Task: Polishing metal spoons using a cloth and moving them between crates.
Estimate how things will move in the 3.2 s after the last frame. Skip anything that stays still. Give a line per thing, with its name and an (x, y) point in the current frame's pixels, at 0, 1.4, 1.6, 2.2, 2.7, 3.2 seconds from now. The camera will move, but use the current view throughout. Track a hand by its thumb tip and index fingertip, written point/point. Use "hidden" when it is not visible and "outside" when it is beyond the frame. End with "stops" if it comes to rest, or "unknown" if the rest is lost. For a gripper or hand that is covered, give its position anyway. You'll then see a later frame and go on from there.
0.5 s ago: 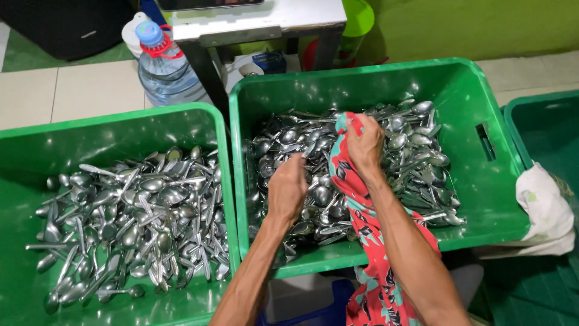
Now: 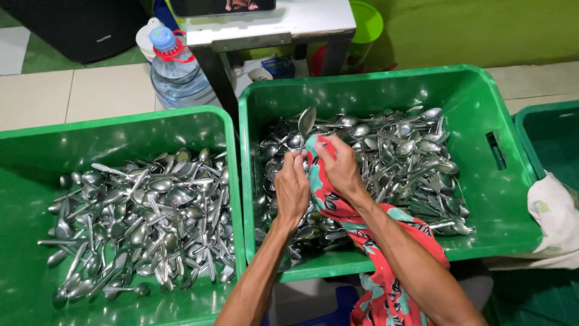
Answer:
red floral cloth: (371, 231) (375, 247) (371, 232) (376, 235) (369, 231) (372, 245)
metal spoon: (303, 136) (298, 175) (303, 153) (311, 151) (317, 148) (306, 159)
left hand: (298, 158)/(306, 159) (275, 149)/(282, 169) (267, 156)/(270, 149) (279, 157)/(287, 151) (283, 156)/(290, 151) (303, 165)/(304, 156)
right hand: (314, 152)/(314, 146) (311, 192)/(324, 200) (335, 148)/(341, 155) (335, 136)/(329, 132) (358, 123)/(338, 128) (307, 179)/(315, 175)

